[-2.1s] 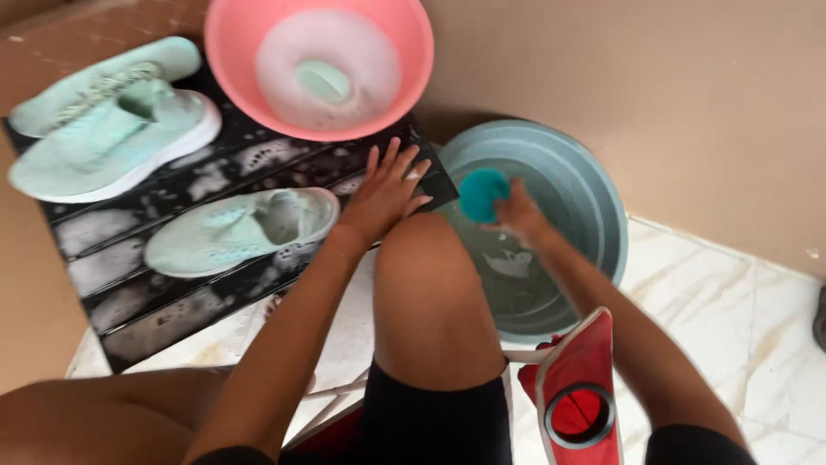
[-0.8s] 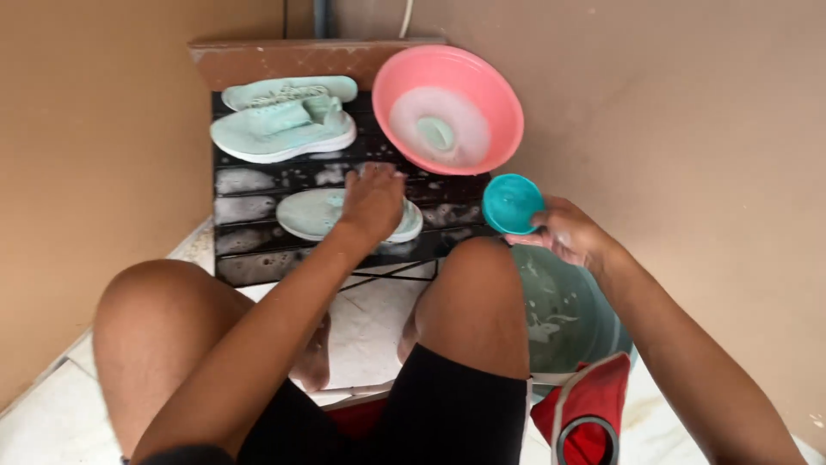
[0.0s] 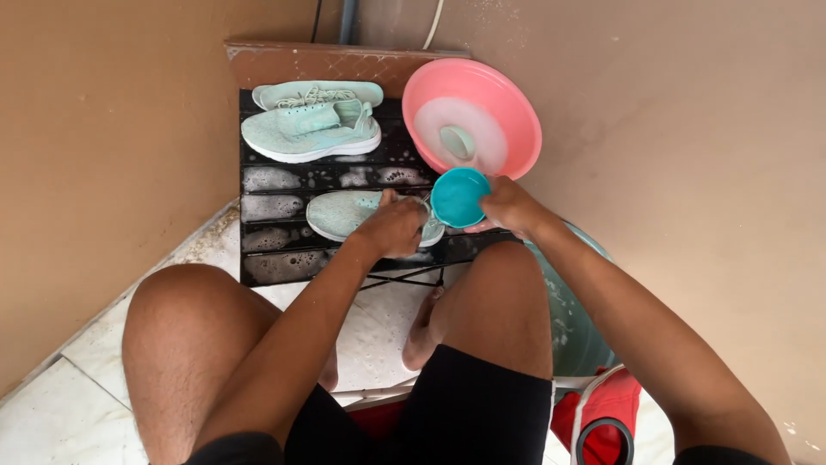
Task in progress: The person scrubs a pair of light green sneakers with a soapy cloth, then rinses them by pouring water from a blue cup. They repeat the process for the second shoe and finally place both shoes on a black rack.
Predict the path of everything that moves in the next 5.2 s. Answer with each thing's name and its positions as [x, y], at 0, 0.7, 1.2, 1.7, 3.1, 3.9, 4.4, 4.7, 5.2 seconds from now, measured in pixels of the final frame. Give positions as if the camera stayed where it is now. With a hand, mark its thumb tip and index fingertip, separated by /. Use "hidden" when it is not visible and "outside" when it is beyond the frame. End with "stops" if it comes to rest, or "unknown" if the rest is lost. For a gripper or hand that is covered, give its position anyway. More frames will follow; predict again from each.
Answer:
blue plastic cup: [461, 198] [437, 182] [437, 179] [452, 186] [477, 165] [495, 159] stops
light green sneaker: [359, 216] [354, 214] [375, 219] [377, 220] [400, 196] [406, 181] stops
left hand: [421, 233]/[420, 226] [413, 254]/[412, 229] [404, 241]/[406, 224] [373, 254]/[366, 194] [403, 180]/[433, 177] [404, 182]/[440, 182] [402, 178]/[440, 176] [395, 177]/[437, 175] [403, 178]/[442, 180]
right hand: [478, 206]/[467, 179] [463, 195]/[461, 153] [462, 200]/[454, 149] [468, 200]/[474, 162] [489, 179]/[500, 161] [489, 176]/[485, 168] [487, 176]/[484, 165] stops

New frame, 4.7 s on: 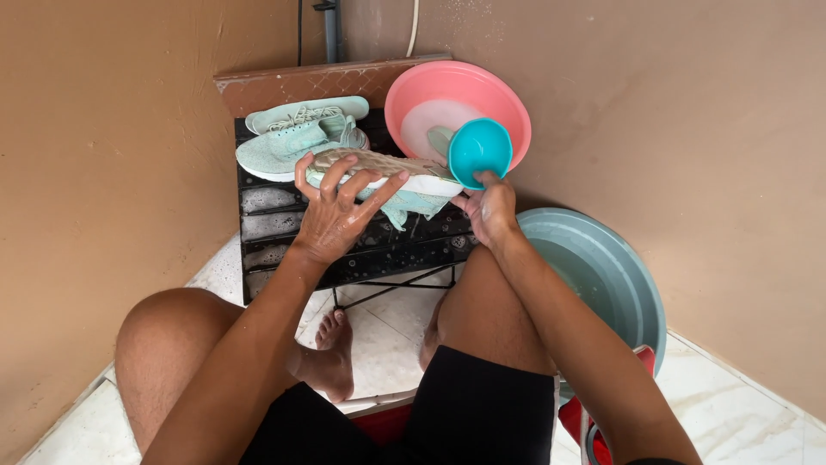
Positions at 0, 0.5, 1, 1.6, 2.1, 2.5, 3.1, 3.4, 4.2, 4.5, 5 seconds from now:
blue plastic cup: [480, 154] [478, 154] [477, 153] [476, 153] [445, 169] [439, 203] [539, 291] [508, 300] [557, 223] [484, 178] [401, 176]
light green sneaker: [385, 182] [387, 180] [387, 179] [386, 180] [373, 199] [373, 222] [358, 222] [358, 222] [358, 222] [362, 220] [364, 229]
left hand: [372, 182]/[407, 175] [379, 182]/[412, 179] [377, 182]/[410, 179] [378, 182]/[409, 181] [365, 199]/[360, 161] [373, 210]/[354, 185] [532, 247]/[528, 234] [532, 246]/[531, 232] [395, 208]/[380, 169] [388, 213]/[374, 200] [368, 215]/[358, 195]
right hand: [473, 170]/[474, 159] [470, 170]/[473, 156] [470, 168]/[476, 155] [469, 169]/[473, 154] [447, 188]/[455, 182] [459, 188]/[455, 177] [554, 290]/[560, 280] [513, 309]/[521, 301] [572, 240]/[567, 233] [496, 192]/[494, 186] [411, 181]/[412, 175]

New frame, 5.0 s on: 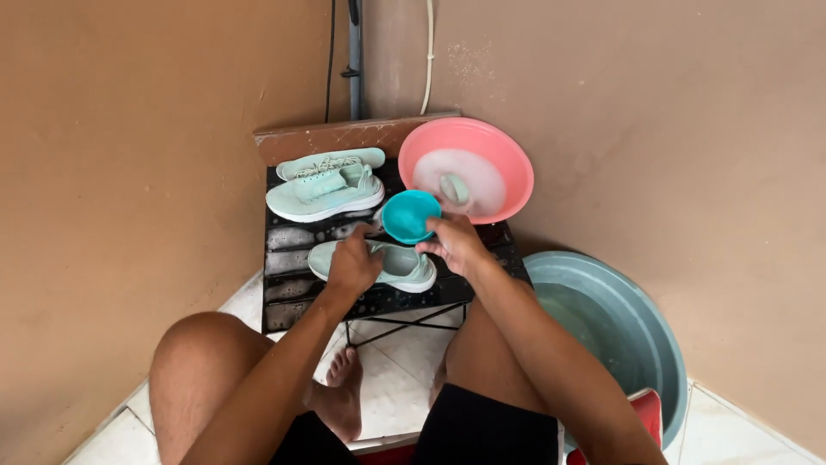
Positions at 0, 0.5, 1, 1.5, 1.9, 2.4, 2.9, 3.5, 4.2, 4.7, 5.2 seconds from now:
blue plastic cup: [412, 217] [414, 224] [431, 231] [434, 237] [426, 238] [420, 236] [409, 224] [408, 222] [405, 222] [404, 222] [419, 221]
left hand: [381, 252]/[374, 234] [398, 260]/[393, 243] [395, 256]/[396, 254] [402, 252]/[393, 260] [386, 269]/[392, 248] [398, 257]/[393, 250] [399, 258]/[400, 247] [389, 259]/[384, 247] [389, 260]/[389, 247] [394, 252]/[385, 245] [386, 239]/[389, 233]
right hand: [420, 222]/[422, 216] [426, 230]/[428, 220] [444, 232]/[451, 220] [446, 237]/[454, 224] [441, 240]/[446, 222] [439, 242]/[443, 223] [427, 239]/[432, 203] [425, 239]/[427, 190] [422, 244]/[420, 191] [422, 244]/[417, 191] [440, 241]/[441, 194]

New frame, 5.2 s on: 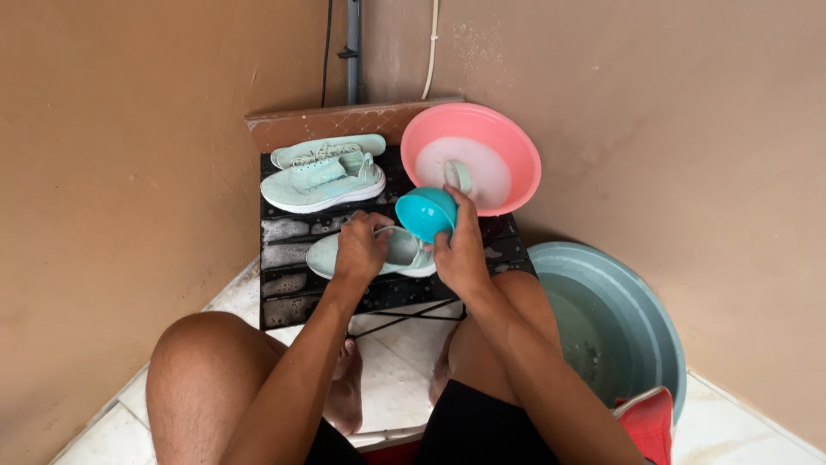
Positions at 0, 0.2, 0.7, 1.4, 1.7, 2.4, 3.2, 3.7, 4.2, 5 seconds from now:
blue plastic cup: [426, 213] [434, 206] [575, 235] [510, 326] [580, 283] [429, 200] [392, 161] [403, 150] [422, 168] [446, 194]
light green sneaker: [378, 254] [375, 255] [366, 257] [366, 257] [366, 257] [382, 243] [376, 226] [381, 232] [386, 231] [387, 205]
left hand: [388, 231]/[391, 225] [399, 226]/[403, 219] [494, 266]/[494, 250] [510, 277]/[515, 245] [496, 242]/[502, 239] [354, 267]/[350, 209] [361, 197]/[348, 159] [361, 209]/[369, 166] [385, 206]/[369, 173] [406, 215]/[373, 150]
right hand: [448, 233]/[449, 184] [454, 223]/[461, 176] [585, 244]/[587, 227] [521, 339]/[519, 336] [593, 294]/[592, 296] [441, 214]/[442, 204] [403, 178]/[409, 156] [416, 165]/[422, 144] [439, 182]/[446, 155] [462, 208]/[467, 183]

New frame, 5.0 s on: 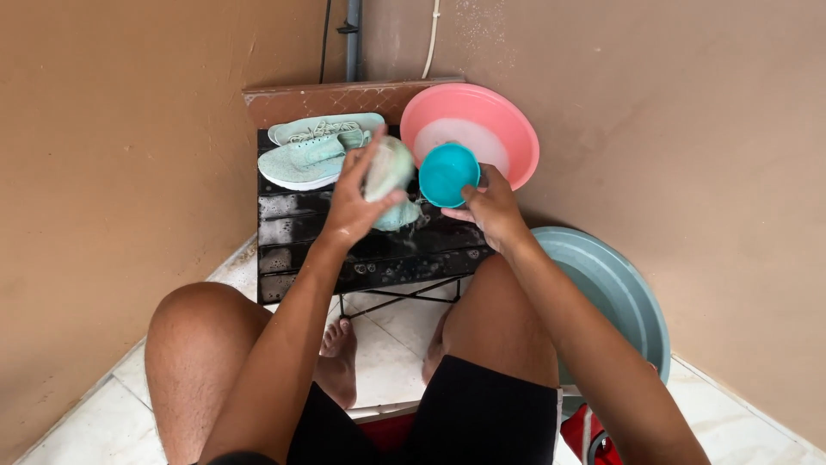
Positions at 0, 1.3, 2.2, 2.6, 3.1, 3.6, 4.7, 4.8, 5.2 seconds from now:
blue plastic cup: [449, 174] [443, 191] [578, 251] [521, 311] [553, 276] [507, 223] [484, 218] stops
light green sneaker: [391, 183] [377, 198] [343, 222] [343, 222] [343, 222] [343, 222] [333, 235] [325, 231] [279, 234]
light green sneaker: [307, 163] [307, 163] [307, 163] [307, 163] [307, 163] [307, 163] [320, 159] [326, 159] [359, 184]
left hand: [411, 193]/[379, 127] [351, 176]/[355, 181] [529, 251]/[543, 232] [533, 273]/[534, 261] [546, 251]/[551, 241] [456, 221]/[457, 203] [342, 259]/[343, 216] [332, 258]/[315, 220] [287, 264]/[254, 231]
right hand: [465, 187]/[470, 164] [439, 208]/[462, 185] [577, 243]/[582, 236] [516, 310]/[528, 305] [566, 286]/[563, 281] [520, 232]/[517, 221] [346, 174]/[351, 147] [352, 172]/[360, 165] [384, 195]/[390, 191]

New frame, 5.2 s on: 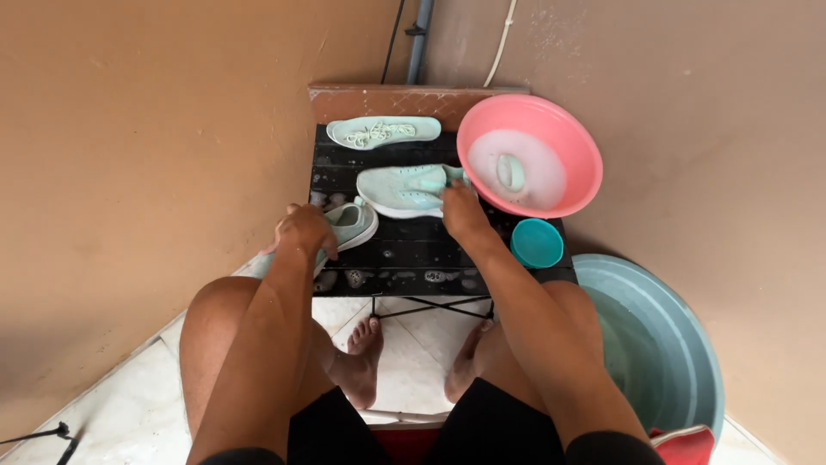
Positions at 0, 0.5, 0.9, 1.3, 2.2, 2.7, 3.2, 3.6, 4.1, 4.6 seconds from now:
light green sneaker: [332, 232] [338, 221] [354, 218] [352, 213] [347, 217] [347, 217] [347, 217] [347, 217] [353, 190] [400, 137]
light green sneaker: [412, 190] [406, 232] [399, 224] [393, 217] [393, 214] [393, 214] [393, 214] [393, 214] [383, 217] [395, 165]
light green insoles with laces: [383, 130] [383, 130] [383, 130] [383, 130] [381, 131] [432, 189] [469, 242] [461, 226] stops
left hand: [335, 261]/[307, 224] [365, 193]/[307, 204] [371, 205]/[336, 201] [368, 188]/[324, 190] [339, 124]/[321, 117] [394, 157]/[389, 142] [450, 199]/[446, 173] [356, 204]/[306, 172] [378, 192]/[329, 178] [406, 175]/[392, 124]
right hand: [435, 202]/[440, 199] [417, 198]/[398, 192] [410, 201]/[419, 188] [407, 192]/[412, 182] [427, 121]/[429, 126] [465, 206]/[468, 204] [472, 276]/[480, 271] [433, 240]/[446, 243] [384, 236]/[421, 223] [379, 187]/[383, 197]

